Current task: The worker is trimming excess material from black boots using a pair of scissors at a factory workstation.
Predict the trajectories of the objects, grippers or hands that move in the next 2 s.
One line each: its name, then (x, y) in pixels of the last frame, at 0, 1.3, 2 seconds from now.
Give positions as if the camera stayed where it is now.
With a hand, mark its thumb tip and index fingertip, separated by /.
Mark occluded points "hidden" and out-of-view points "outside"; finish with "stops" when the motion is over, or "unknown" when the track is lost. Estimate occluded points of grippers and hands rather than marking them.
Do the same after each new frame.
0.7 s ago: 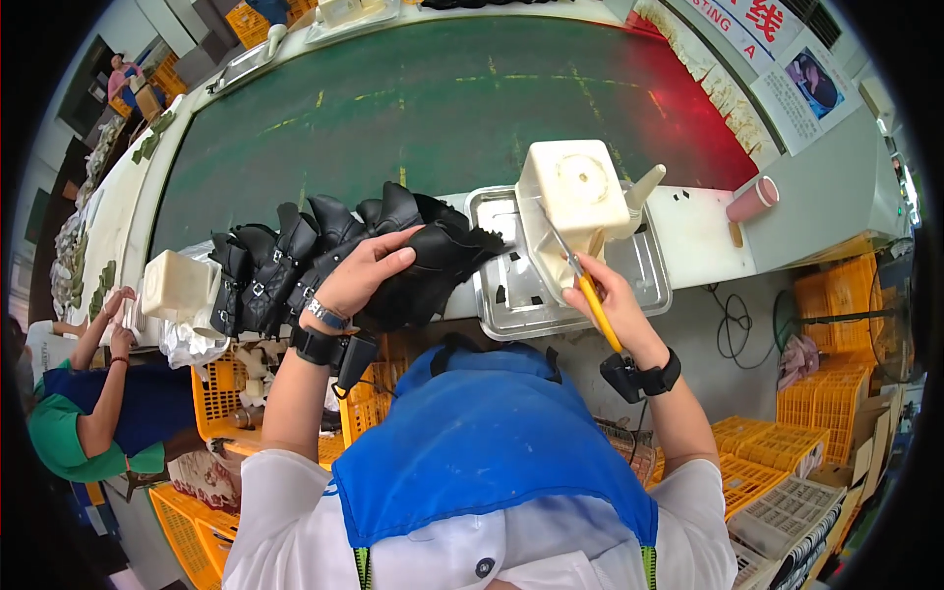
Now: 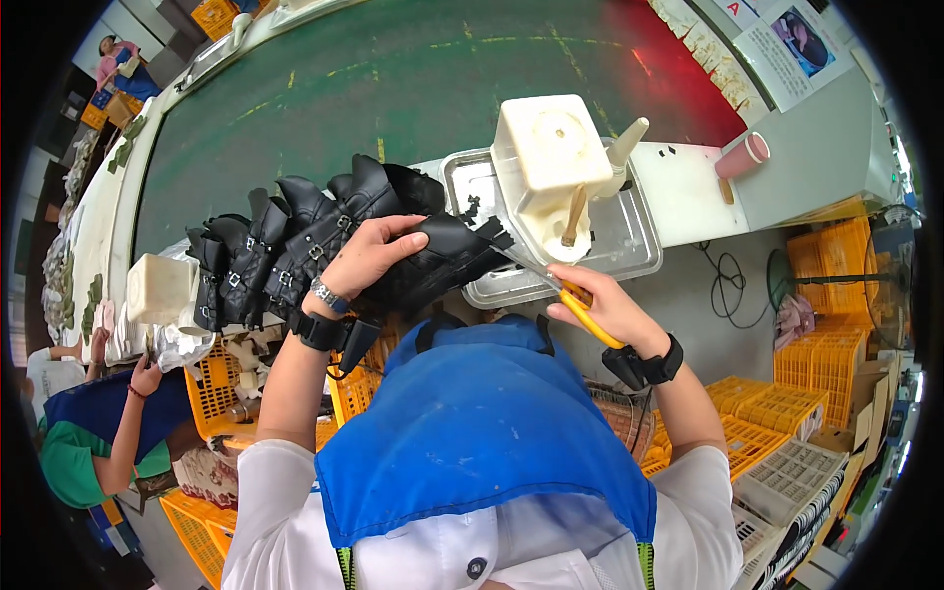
black leather boot upper: (435, 260) (447, 266) (402, 253)
yellow-handled scissors: (561, 289) (551, 304) (579, 278)
left hand: (423, 236)/(427, 221) (441, 246)/(441, 235) (399, 232)/(407, 212)
right hand: (548, 314)/(547, 271) (538, 326)/(527, 299) (562, 288)/(556, 265)

